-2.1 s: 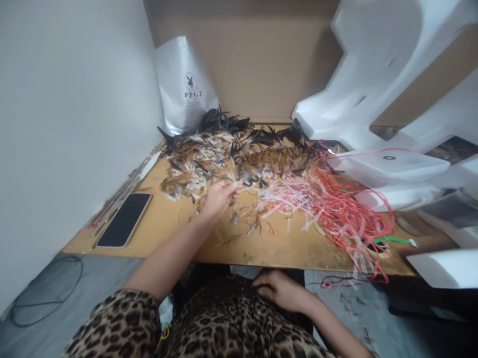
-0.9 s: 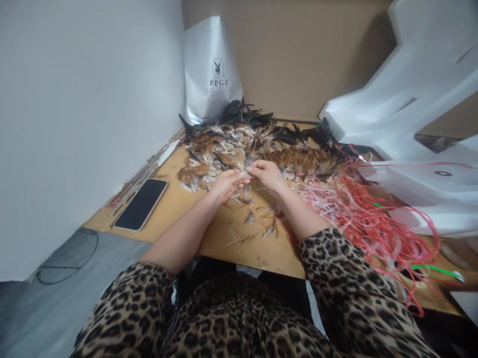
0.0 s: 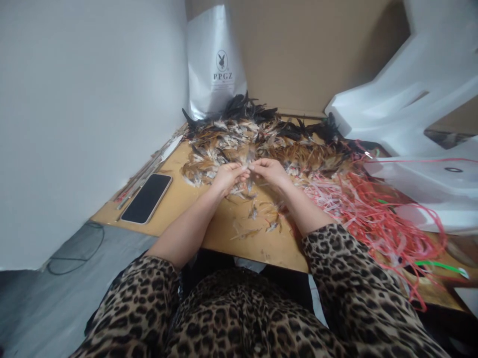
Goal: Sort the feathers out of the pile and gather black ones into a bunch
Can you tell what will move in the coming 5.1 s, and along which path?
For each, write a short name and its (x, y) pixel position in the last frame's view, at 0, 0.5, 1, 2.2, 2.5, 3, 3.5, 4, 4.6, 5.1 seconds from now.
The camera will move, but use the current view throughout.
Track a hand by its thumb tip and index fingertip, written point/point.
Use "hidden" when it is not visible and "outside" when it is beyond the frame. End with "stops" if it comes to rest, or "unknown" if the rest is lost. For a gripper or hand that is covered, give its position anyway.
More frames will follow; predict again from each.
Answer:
right hand: (249, 167)/(251, 170) (254, 189)/(247, 188) (254, 179)/(254, 182) (253, 164)/(253, 166) (253, 162)/(254, 168) (251, 164)/(256, 171) (252, 167)/(251, 169) (259, 179)/(259, 180) (254, 167)/(254, 168) (252, 167)/(252, 169)

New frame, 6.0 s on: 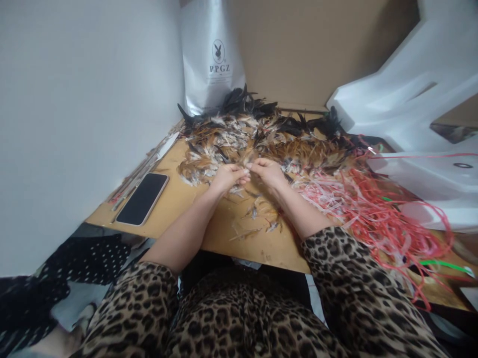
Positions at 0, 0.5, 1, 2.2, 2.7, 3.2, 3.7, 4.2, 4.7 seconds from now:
left hand: (251, 171)/(248, 174) (239, 160)/(238, 165) (246, 168)/(245, 171) (247, 172)/(248, 171) (247, 170)/(248, 171) (248, 168)/(247, 170) (251, 171)/(251, 173) (245, 168)/(246, 167) (246, 167)/(247, 168)
right hand: (247, 163)/(253, 170) (243, 172)/(241, 173) (245, 165)/(246, 166) (248, 167)/(250, 167) (249, 165)/(254, 155) (248, 163)/(254, 155) (247, 163)/(255, 170) (244, 174)/(243, 167) (246, 171)/(245, 167)

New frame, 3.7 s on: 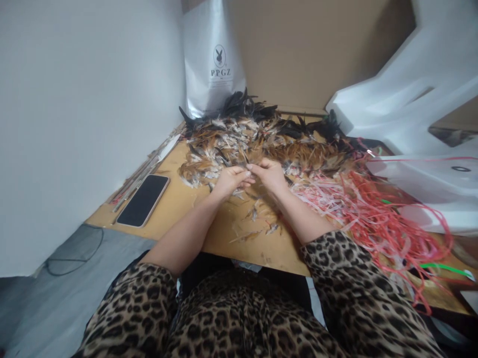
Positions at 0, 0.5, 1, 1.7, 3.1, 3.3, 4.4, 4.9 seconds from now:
small bunch of brown and black feathers: (243, 159) (239, 162) (238, 163) (226, 152) (240, 160) (240, 159) (242, 163) (244, 164)
left hand: (251, 173)/(252, 175) (245, 170)/(246, 169) (247, 169)/(247, 170) (231, 157)/(234, 158) (248, 170)/(247, 172) (249, 171)/(248, 174) (245, 172)/(245, 171) (245, 172)/(248, 171)
right hand: (248, 165)/(255, 173) (244, 177)/(244, 169) (246, 174)/(246, 169) (236, 190)/(236, 191) (248, 167)/(252, 168) (248, 167)/(253, 169) (260, 156)/(262, 158) (265, 155)/(266, 156)

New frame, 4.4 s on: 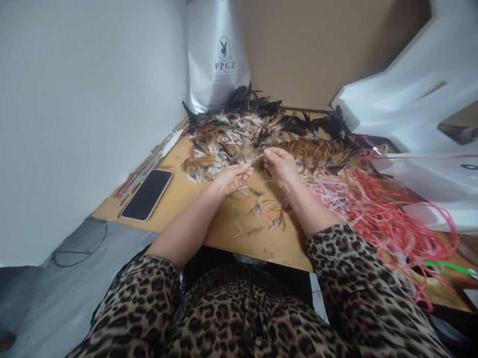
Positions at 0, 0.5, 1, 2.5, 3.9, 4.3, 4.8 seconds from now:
right hand: (265, 151)/(267, 153) (270, 150)/(270, 152) (266, 154)/(267, 154) (251, 161)/(253, 165) (252, 162)/(253, 162) (253, 162)/(256, 165) (251, 162)/(254, 166)

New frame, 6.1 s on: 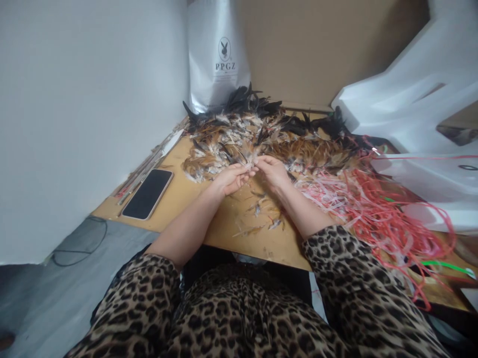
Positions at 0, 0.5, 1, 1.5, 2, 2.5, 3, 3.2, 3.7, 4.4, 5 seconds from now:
small bunch of brown and black feathers: (246, 156) (244, 154) (244, 154) (247, 159) (248, 160) (251, 158) (247, 159) (241, 153) (222, 142) (232, 147) (234, 150)
left hand: (251, 167)/(254, 167) (250, 163)/(251, 167) (252, 164)/(251, 168) (255, 171)/(255, 175) (256, 174)/(255, 180) (254, 174)/(256, 178) (256, 173)/(254, 180) (245, 158)/(245, 162) (229, 147)/(230, 149) (238, 155)/(241, 155) (244, 158)/(244, 163)
right hand: (254, 160)/(254, 162) (254, 161)/(254, 162) (252, 161)/(253, 163) (254, 167)/(254, 168) (252, 168)/(255, 172) (252, 166)/(257, 173) (251, 164)/(255, 171) (253, 162)/(252, 162) (243, 173)/(242, 176) (236, 162)/(234, 169) (247, 155)/(245, 155)

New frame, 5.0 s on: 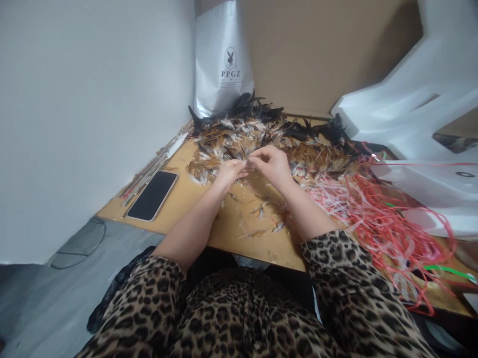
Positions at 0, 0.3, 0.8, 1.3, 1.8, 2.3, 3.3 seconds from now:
small bunch of brown and black feathers: (240, 153) (242, 154) (245, 156) (249, 157) (246, 154) (245, 154) (215, 138)
left hand: (249, 161)/(250, 166) (255, 164)/(253, 171) (253, 166)/(254, 170) (251, 169)/(256, 166) (250, 162)/(251, 164) (254, 165)/(254, 170) (223, 145)/(226, 145)
right hand: (254, 159)/(251, 159) (253, 160)/(252, 157) (260, 151)/(260, 154) (262, 155)/(262, 155) (260, 153)/(260, 155) (253, 159)/(256, 160) (241, 164)/(239, 165)

